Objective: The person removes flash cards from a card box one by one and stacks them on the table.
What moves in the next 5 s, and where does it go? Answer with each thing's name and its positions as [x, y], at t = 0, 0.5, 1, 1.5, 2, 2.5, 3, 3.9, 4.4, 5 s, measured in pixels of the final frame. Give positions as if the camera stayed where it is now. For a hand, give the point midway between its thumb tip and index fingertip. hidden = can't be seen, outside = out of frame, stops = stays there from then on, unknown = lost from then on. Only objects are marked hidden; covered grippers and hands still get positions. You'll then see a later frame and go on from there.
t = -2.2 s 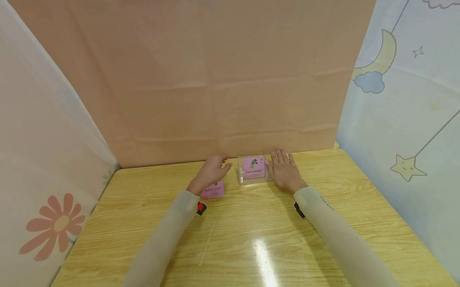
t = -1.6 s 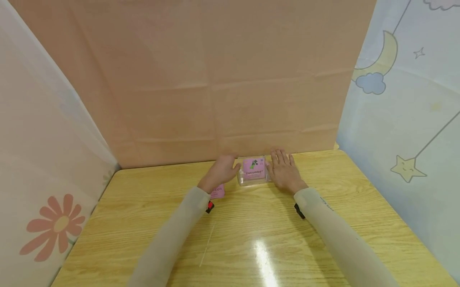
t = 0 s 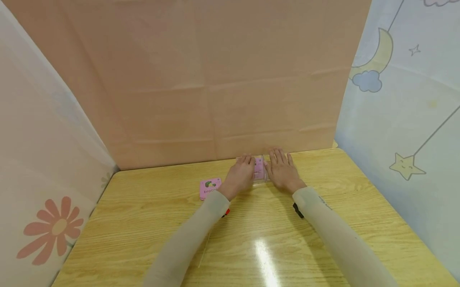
pink cucumber flash card: [258, 167] [260, 168] [260, 168] [260, 168] [257, 168] [255, 167] [254, 168] [253, 164] [250, 163] [248, 160]
left hand: [258, 166] [259, 166] [260, 168] [258, 167] [255, 167] [254, 164] [251, 167] [249, 161] [244, 158] [241, 154]

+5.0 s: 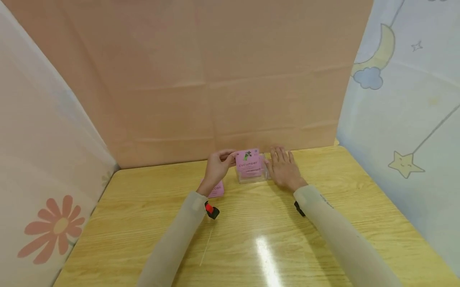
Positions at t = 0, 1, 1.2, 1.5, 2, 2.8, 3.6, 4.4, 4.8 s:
pink cucumber flash card: [248, 160] [230, 169] [226, 171] [222, 175] [216, 178] [211, 184] [211, 185] [213, 190] [213, 190]
left hand: [241, 154] [222, 163] [218, 165] [212, 170] [206, 172] [201, 178] [201, 180] [202, 181] [201, 177]

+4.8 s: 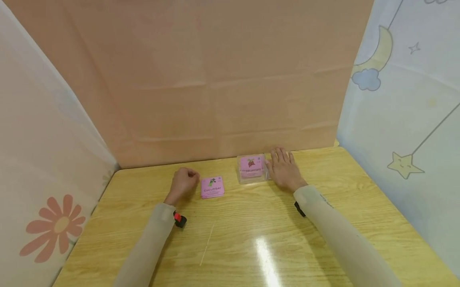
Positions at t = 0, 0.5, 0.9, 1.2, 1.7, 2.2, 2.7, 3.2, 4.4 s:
left hand: [201, 177] [212, 168] [221, 165] [229, 161] [240, 168] [246, 173] [252, 172] [256, 168] [257, 170]

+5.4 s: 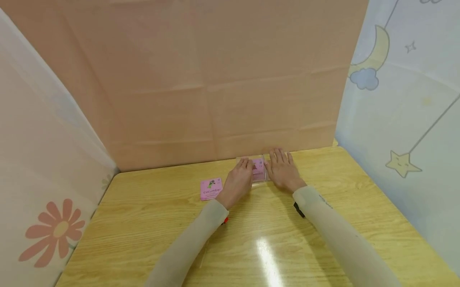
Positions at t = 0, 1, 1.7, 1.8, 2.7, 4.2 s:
pink sweet potato flash card: [257, 167] [253, 167] [250, 162] [249, 162] [240, 165] [217, 180]
left hand: [255, 169] [248, 164] [244, 158] [243, 158] [232, 162] [206, 177]

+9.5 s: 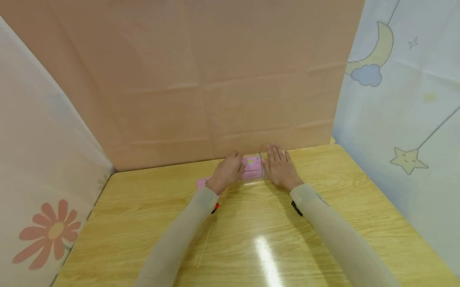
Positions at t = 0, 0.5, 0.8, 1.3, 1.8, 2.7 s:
left hand: [246, 163] [252, 160] stops

